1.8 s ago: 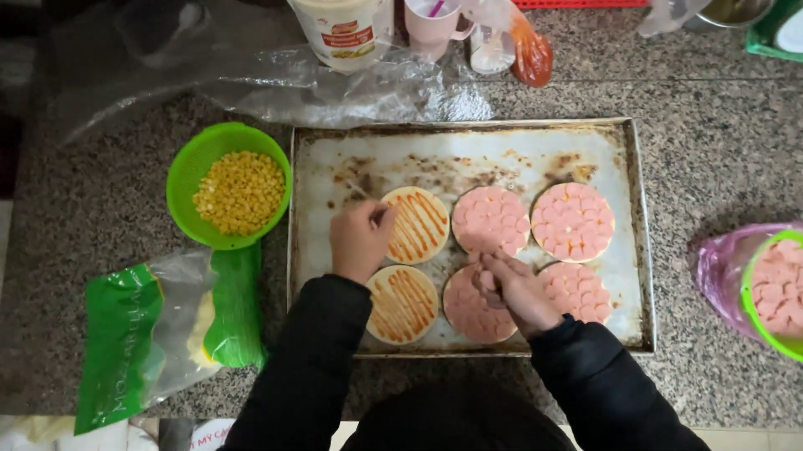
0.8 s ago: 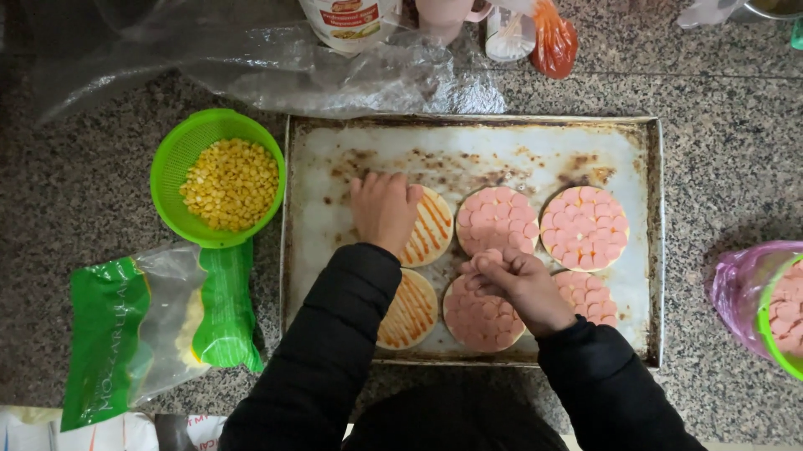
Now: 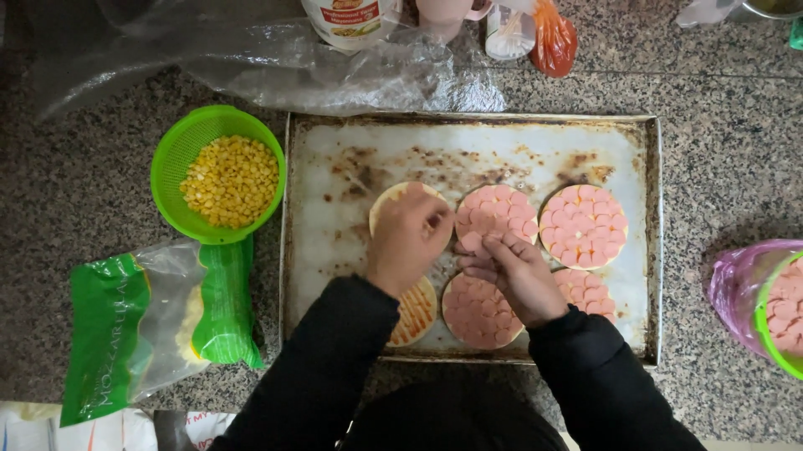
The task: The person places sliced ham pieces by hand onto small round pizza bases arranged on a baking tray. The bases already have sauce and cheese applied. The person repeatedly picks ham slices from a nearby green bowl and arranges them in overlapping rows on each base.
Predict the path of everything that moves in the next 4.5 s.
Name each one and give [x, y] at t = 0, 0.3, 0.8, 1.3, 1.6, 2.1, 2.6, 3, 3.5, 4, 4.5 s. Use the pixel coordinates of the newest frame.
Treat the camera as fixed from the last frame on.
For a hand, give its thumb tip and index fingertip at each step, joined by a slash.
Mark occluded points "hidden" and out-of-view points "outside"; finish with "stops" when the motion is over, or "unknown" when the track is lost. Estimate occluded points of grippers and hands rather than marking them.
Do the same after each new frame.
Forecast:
first handful of ham slices: [477, 243] [472, 248] [469, 254] [481, 246] [482, 247] [478, 248] [474, 250] [466, 250] [463, 259] stops
round pink ham slice: hidden hidden [457, 245] [408, 200] hidden hidden hidden [416, 203] stops
round pink ham slice: hidden hidden hidden hidden hidden hidden hidden [457, 240] [396, 220] hidden hidden
left hand: [455, 220]/[446, 220] [466, 247]/[460, 243] [457, 252]/[453, 249] [413, 206]/[407, 209] [416, 203]/[407, 208] [413, 203]/[403, 211] [413, 202]/[401, 209] [461, 254]/[459, 243] [400, 227]/[395, 230] [415, 219]/[405, 226] [414, 220]/[402, 228]
right hand: [485, 237]/[483, 250] [478, 240]/[478, 252] [470, 236]/[470, 261] [484, 231]/[477, 249] [488, 234]/[481, 247] [485, 235]/[479, 250] [480, 237]/[472, 253] [473, 235]/[474, 256] [461, 257]/[456, 261] [460, 254]/[454, 249] [468, 250]/[457, 257]

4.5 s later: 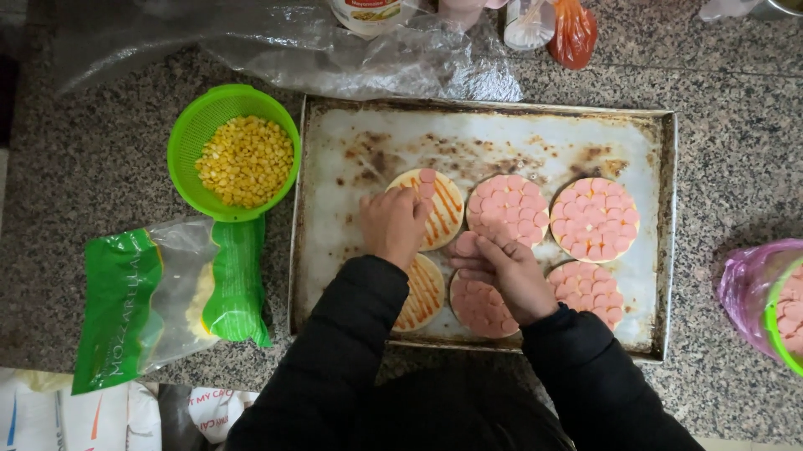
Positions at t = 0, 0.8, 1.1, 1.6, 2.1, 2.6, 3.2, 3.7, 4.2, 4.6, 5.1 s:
round pink ham slice: hidden hidden hidden [465, 248] [448, 245] [422, 219] hidden hidden [423, 221] stops
round pink ham slice: hidden hidden hidden hidden hidden hidden hidden [455, 245] [402, 227] [422, 239] [423, 239]
left hand: [424, 208]/[412, 215] [456, 252]/[460, 244] [462, 258]/[457, 250] [467, 261]/[461, 253] [456, 246]/[447, 247] [426, 223]/[416, 229] [423, 219]/[413, 226] [456, 254]/[453, 245] [405, 236]/[397, 237] [427, 243]/[414, 249] [422, 240]/[409, 250]
right hand: [478, 238]/[466, 245] [472, 240]/[463, 254] [477, 240]/[467, 247] [469, 247]/[466, 246] [474, 244]/[469, 248] [479, 243]/[472, 252] [476, 244]/[468, 252] [468, 250]/[461, 256] [470, 255]/[459, 257] [471, 252]/[459, 253] [473, 248]/[460, 253]

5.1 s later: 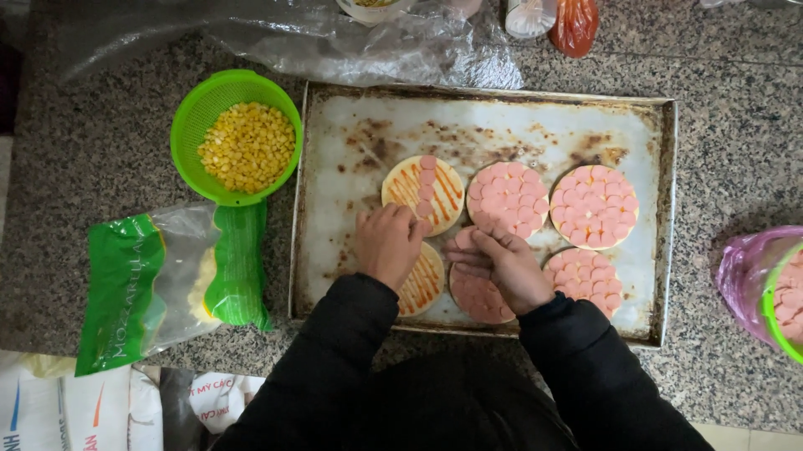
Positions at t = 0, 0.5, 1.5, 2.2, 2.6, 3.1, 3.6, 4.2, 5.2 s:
first handful of ham slices: [465, 238] [458, 225] [452, 212] [456, 210] [459, 209] [458, 211] hidden hidden hidden
round pink ham slice: hidden [453, 222] [443, 210] [391, 169] [410, 164] stops
round pink ham slice: hidden hidden hidden hidden hidden hidden [447, 200] [382, 168] [392, 163]
left hand: [422, 227]/[410, 236] [453, 229]/[446, 223] [438, 211]/[436, 204] [392, 174]/[388, 176] [412, 163]/[404, 170] [414, 161]/[399, 171] [439, 185]/[432, 184] [390, 176]/[386, 176] [393, 164]/[381, 174]
right hand: [473, 233]/[460, 238] [465, 220]/[463, 227] [452, 209]/[450, 218] [461, 206]/[456, 216] [467, 206]/[459, 216] [467, 208]/[458, 216] [466, 199]/[457, 214] [456, 209]/[441, 215] [460, 208]/[445, 215]

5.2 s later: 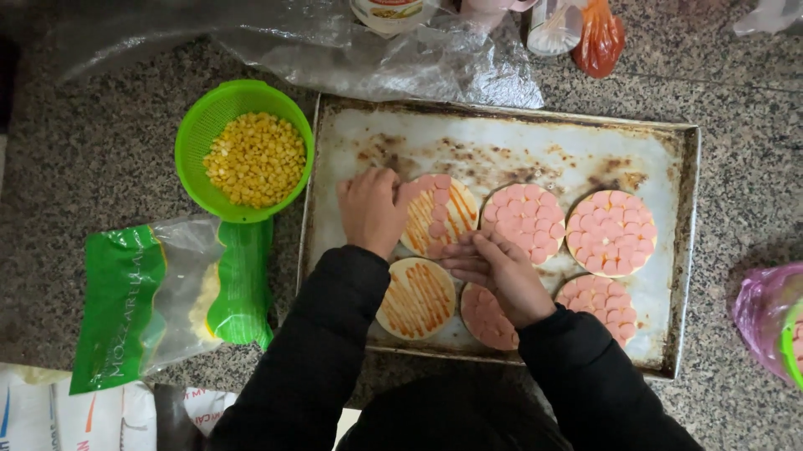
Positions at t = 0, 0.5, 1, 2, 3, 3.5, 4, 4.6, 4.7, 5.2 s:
left hand: [408, 185]/[395, 194] [405, 209]/[410, 199] [457, 256]/[459, 247] [759, 365]/[748, 348] [777, 383]/[758, 357] [786, 390]/[763, 361] [786, 389]/[766, 364] [779, 392]/[752, 366] [777, 390]/[750, 365] [770, 395]/[747, 368]
right hand: [478, 236]/[461, 241] [487, 245]/[470, 251] [542, 296]/[527, 296] outside [789, 352]/[794, 326] outside outside outside outside outside

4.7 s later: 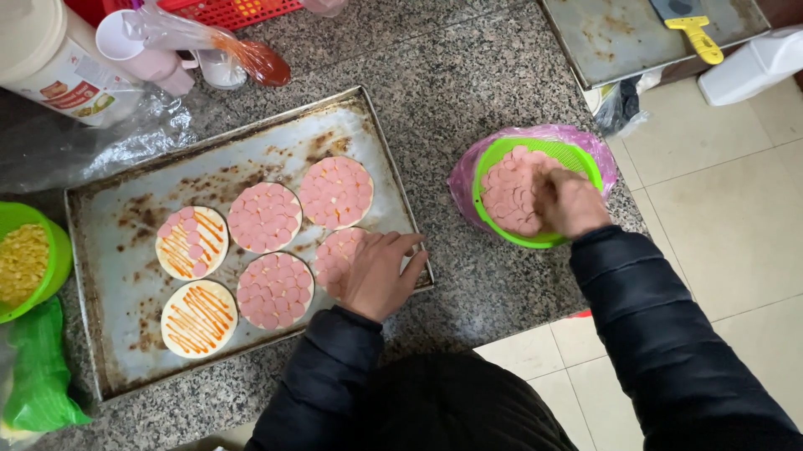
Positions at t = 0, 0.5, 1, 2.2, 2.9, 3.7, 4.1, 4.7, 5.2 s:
second handful of ham slices: [543, 190] [532, 176] [527, 196] [360, 271] [227, 305] [224, 280] [203, 265] [212, 256] [215, 258]
round pink ham slice: hidden hidden hidden hidden hidden [183, 276] [135, 262] [164, 242] [161, 241]
left hand: [424, 247]/[423, 239] [427, 254]/[424, 242] [427, 259]/[425, 244] [332, 273]/[332, 254] [191, 308]/[186, 301] [156, 285]/[154, 283] [141, 265]/[139, 269] [165, 248]/[163, 253] [163, 243]/[157, 256]
right hand: [541, 195]/[543, 187] [531, 202]/[513, 179] [531, 214]/[526, 194] [355, 246]/[342, 250] [221, 285]/[219, 295] [219, 261]/[220, 275] [195, 248]/[201, 261] [208, 237]/[211, 247] [211, 239]/[214, 250]

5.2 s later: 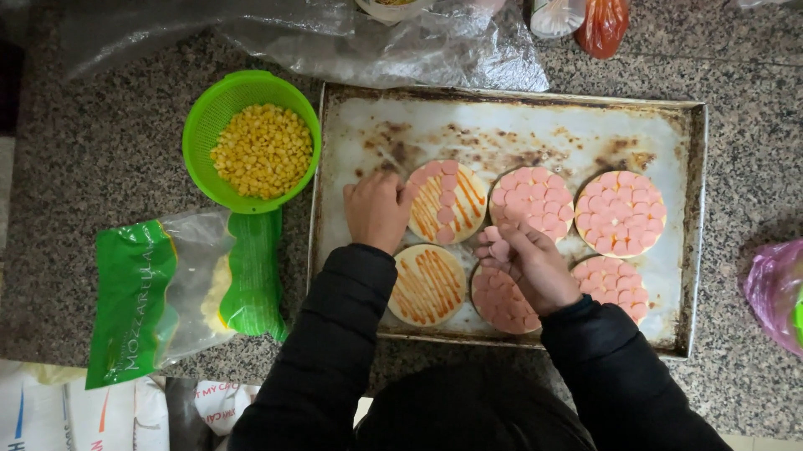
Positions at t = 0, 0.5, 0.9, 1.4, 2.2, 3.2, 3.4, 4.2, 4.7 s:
second handful of ham slices: [494, 246] [479, 248] [470, 258] [479, 259] [479, 258] [473, 265] [472, 264] [470, 267] [467, 270]
round pink ham slice: hidden hidden [457, 241] [411, 206] stops
left hand: [409, 191]/[396, 201] [452, 223]/[449, 216] [455, 244]/[452, 241] [421, 218]/[415, 216] [414, 209]/[404, 217] [406, 224]/[400, 225] [410, 223]/[405, 223] [413, 228]/[402, 234] [454, 254]/[440, 251]
right hand: [500, 225]/[493, 236] [483, 224]/[482, 238] [468, 236]/[462, 246] [475, 238]/[462, 242] [479, 232]/[462, 242] [472, 245]/[459, 244] [472, 245]/[454, 241] [463, 251]/[454, 247] [464, 256]/[456, 249]

